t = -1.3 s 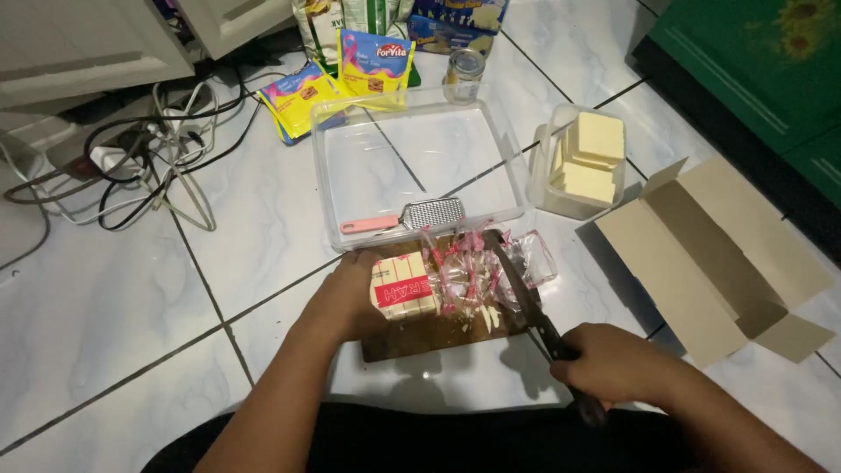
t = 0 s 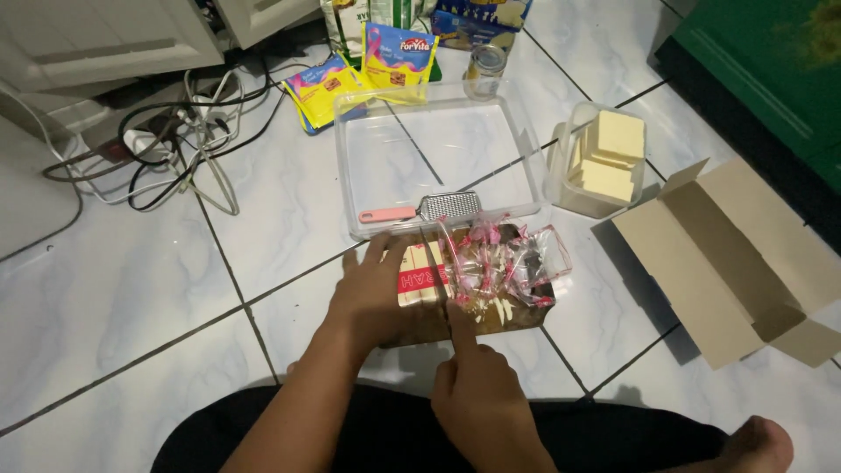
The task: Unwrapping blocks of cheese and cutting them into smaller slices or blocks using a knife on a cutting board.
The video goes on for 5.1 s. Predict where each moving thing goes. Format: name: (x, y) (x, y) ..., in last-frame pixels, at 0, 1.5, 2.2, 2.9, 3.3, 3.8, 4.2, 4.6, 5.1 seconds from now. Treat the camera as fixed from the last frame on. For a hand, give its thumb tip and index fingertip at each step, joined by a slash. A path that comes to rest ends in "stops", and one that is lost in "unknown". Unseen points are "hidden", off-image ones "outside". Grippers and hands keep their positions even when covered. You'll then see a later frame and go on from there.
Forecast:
left hand: (444, 308)/(409, 238) (435, 296)/(431, 236) (431, 297)/(429, 235) (428, 300)/(431, 235) (407, 302)/(404, 251) (412, 306)/(419, 258) (415, 292)/(413, 267) (417, 297)/(416, 271) (426, 296)/(412, 266)

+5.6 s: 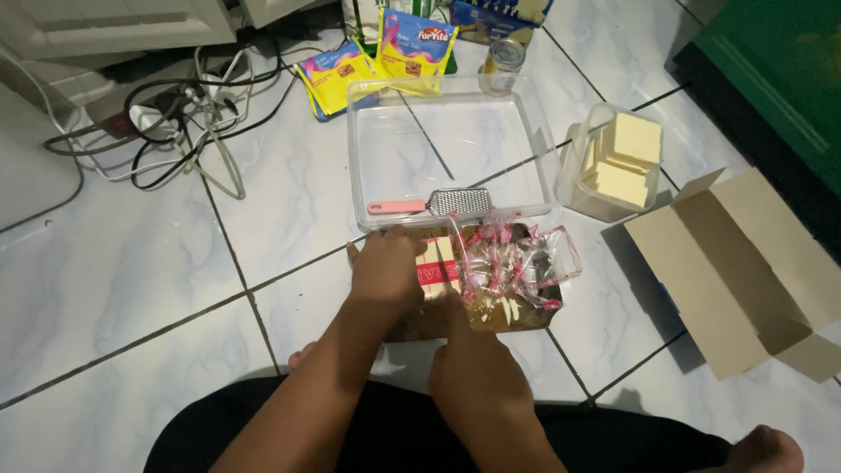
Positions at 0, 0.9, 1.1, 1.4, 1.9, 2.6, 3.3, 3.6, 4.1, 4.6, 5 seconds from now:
dark-handled kitchen knife: (445, 280) (444, 274) (443, 276) (444, 284) (447, 297) (443, 291) (443, 275) (440, 270) stops
left hand: (432, 295)/(425, 252) (440, 286)/(420, 276) (446, 288)/(425, 273) (431, 282)/(420, 278) (415, 283)/(422, 262) (411, 275)/(420, 274) (421, 272)/(422, 276) (421, 273)/(423, 275) (424, 280)/(424, 257) (438, 283)/(418, 272) (438, 276)/(421, 243)
right hand: (455, 355)/(450, 298) (459, 343)/(451, 285) (461, 342)/(452, 284) (465, 357)/(450, 295) (463, 364)/(455, 306) (463, 363)/(456, 304) (461, 346)/(450, 288) (460, 342)/(449, 277) (442, 310)/(440, 283) (433, 313)/(437, 289) (457, 331)/(444, 272)

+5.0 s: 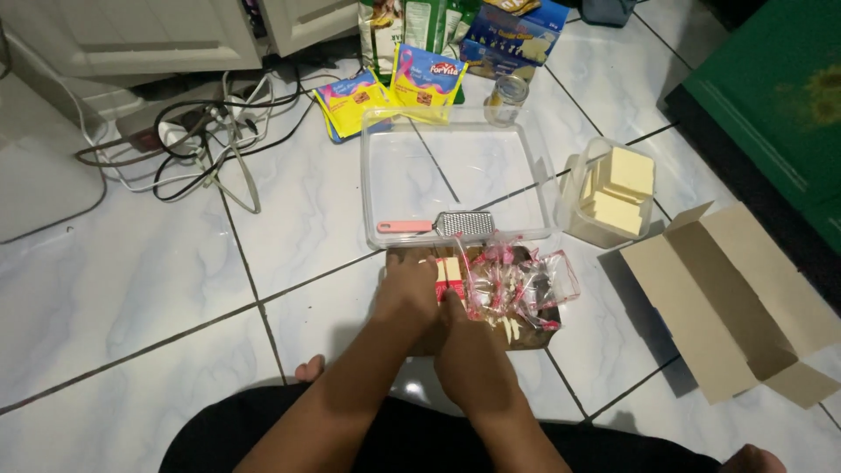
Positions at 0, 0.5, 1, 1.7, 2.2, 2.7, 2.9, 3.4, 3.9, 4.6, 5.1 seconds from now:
dark-handled kitchen knife: (448, 284) (448, 294) (456, 315) (461, 345) (467, 362) (494, 394) (491, 347) (463, 316) (452, 290) (448, 283) (448, 284)
left hand: (445, 293)/(430, 261) (434, 282)/(427, 261) (447, 308)/(434, 275) (438, 305)/(435, 286) (436, 308)/(433, 286) (437, 312)/(434, 264) (420, 307)/(426, 288) (419, 305)/(429, 282) (434, 285)/(435, 283) (432, 314)/(432, 274) (428, 310)/(431, 277)
right hand: (462, 346)/(451, 290) (470, 366)/(450, 306) (466, 377)/(456, 300) (478, 433)/(470, 359) (483, 453)/(478, 374) (497, 466)/(496, 385) (502, 420)/(496, 342) (472, 359)/(468, 305) (466, 350)/(456, 296) (446, 339)/(453, 296) (434, 326)/(453, 297)

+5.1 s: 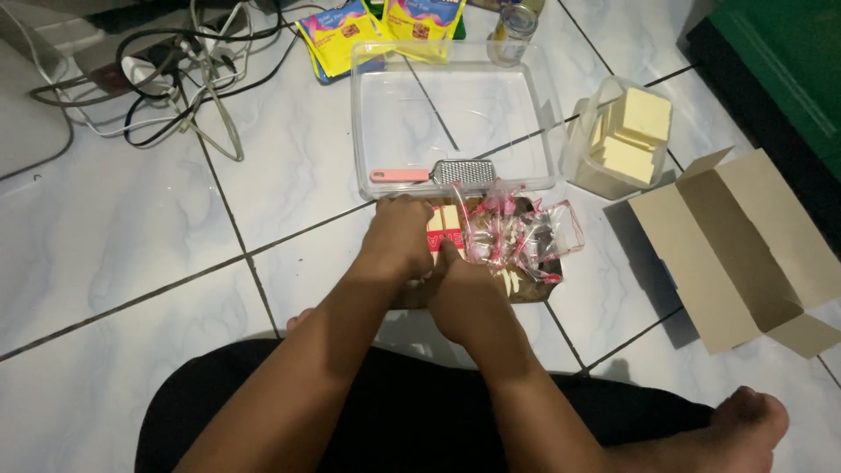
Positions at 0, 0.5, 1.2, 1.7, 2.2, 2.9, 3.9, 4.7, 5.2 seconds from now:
dark-handled kitchen knife: (444, 235) (446, 244) (445, 262) (447, 262) (448, 263) (448, 263) (450, 278) (450, 295) (449, 302)
left hand: (423, 263)/(426, 229) (417, 262)/(420, 236) (429, 253)/(428, 224) (443, 251)/(431, 231) (423, 197)/(413, 200) (417, 193)/(403, 200) stops
right hand: (429, 278)/(449, 249) (441, 297)/(445, 258) (445, 271)/(445, 297) (448, 268)/(450, 294) (440, 270)/(438, 295) (444, 268)/(439, 288) (446, 291)/(440, 314) (451, 306)/(438, 336) (453, 317)/(441, 347)

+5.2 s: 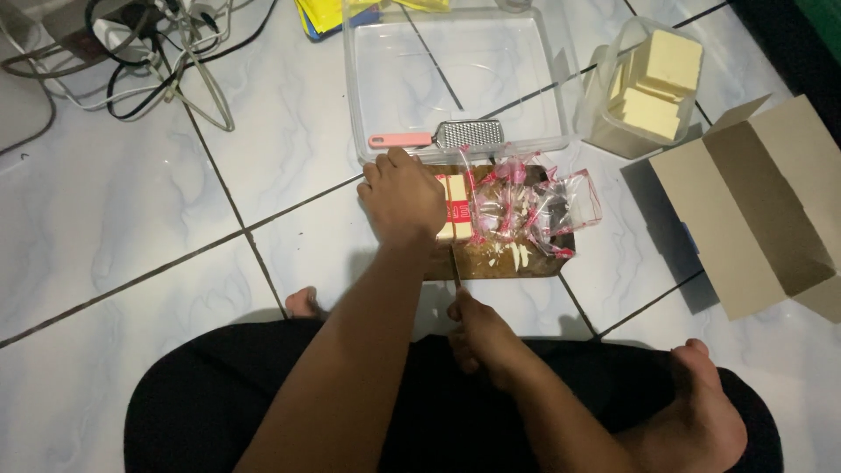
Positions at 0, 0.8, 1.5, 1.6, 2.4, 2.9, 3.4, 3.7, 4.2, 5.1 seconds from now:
dark-handled kitchen knife: (456, 275) (469, 299) (485, 321) (490, 326) (509, 279) (458, 233) (463, 235) (458, 238) stops
left hand: (416, 164)/(402, 166) (413, 164)/(402, 164) (415, 163)/(404, 165) (415, 163)/(405, 166) (406, 171)/(408, 160) (403, 172)/(406, 158) (400, 172)/(405, 159) (399, 174)/(406, 159) (416, 170)/(410, 171) (419, 173)/(410, 168)
right hand: (460, 290)/(448, 320) (478, 320)/(480, 348) (497, 330)/(500, 369) (501, 334)/(505, 374) (522, 305)/(502, 332) (466, 265)/(455, 287) (470, 268)/(462, 287) (467, 262)/(456, 290) (458, 259)/(441, 293) (453, 264)/(442, 305)

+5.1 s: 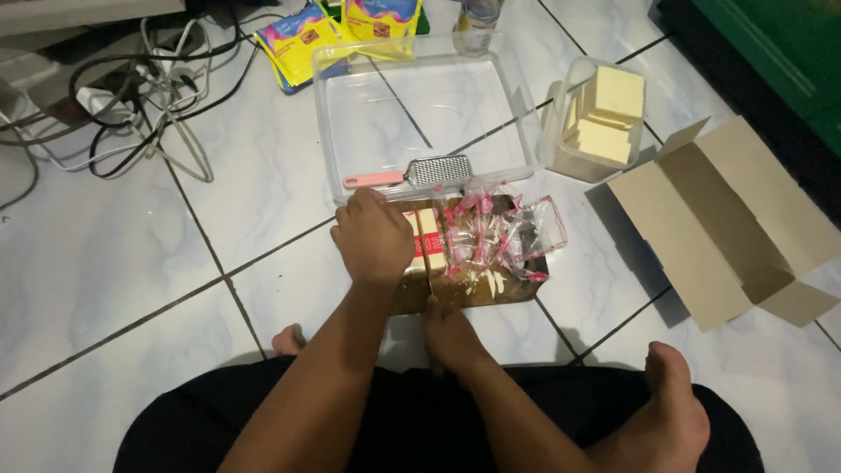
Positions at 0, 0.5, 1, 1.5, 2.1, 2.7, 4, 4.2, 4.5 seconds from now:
left hand: (388, 210)/(379, 205) (388, 209)/(377, 202) (387, 210)/(378, 203) (383, 210)/(376, 202) (383, 209)/(377, 202) (381, 210)/(375, 202) (378, 211)/(377, 199) (383, 207)/(379, 199) (385, 185)/(383, 194)
right hand: (425, 295)/(419, 336) (422, 294)/(418, 337) (426, 288)/(421, 330) (438, 295)/(429, 335) (438, 296)/(430, 326) (446, 298)/(432, 338) (439, 297)/(438, 319) (445, 300)/(442, 331) (466, 332)/(469, 358)

